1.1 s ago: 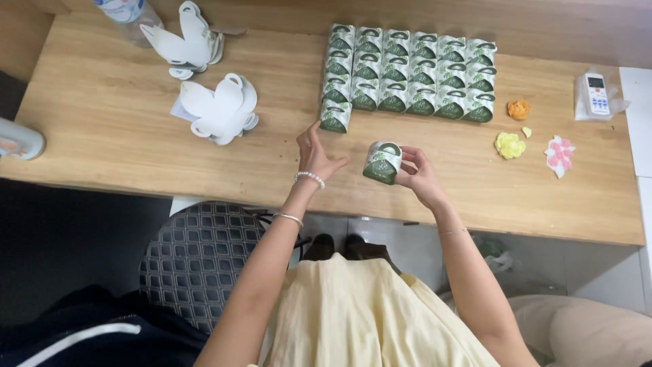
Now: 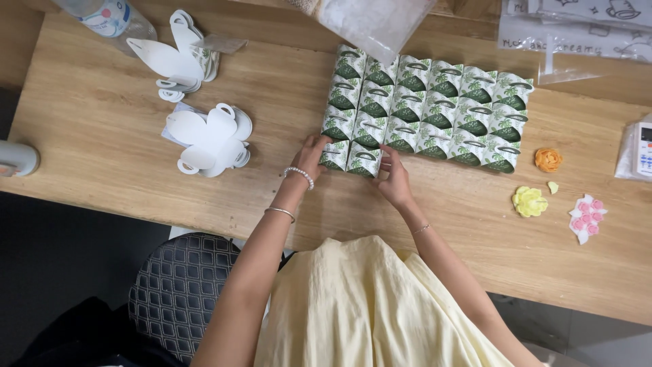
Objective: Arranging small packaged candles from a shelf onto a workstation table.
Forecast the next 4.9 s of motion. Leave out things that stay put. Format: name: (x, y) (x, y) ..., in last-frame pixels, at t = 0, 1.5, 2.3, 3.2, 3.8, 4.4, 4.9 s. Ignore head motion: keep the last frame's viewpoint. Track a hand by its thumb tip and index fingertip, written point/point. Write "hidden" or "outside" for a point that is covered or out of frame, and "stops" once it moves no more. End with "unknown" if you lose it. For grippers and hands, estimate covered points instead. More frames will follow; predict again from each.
green and white candle box: (364, 160) (366, 224) hidden hidden hidden hidden hidden
left hand: (324, 170)/(330, 141) outside outside outside outside outside outside
right hand: (373, 180)/(381, 145) (306, 298)/(300, 295) outside outside outside outside outside

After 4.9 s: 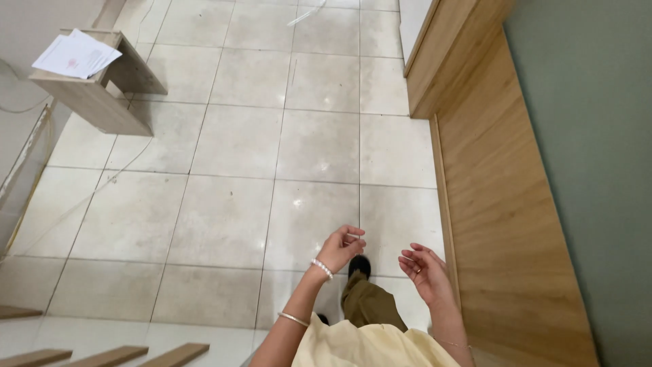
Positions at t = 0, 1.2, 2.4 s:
left hand: (361, 241)/(362, 233) outside outside
right hand: (418, 252)/(413, 246) outside outside

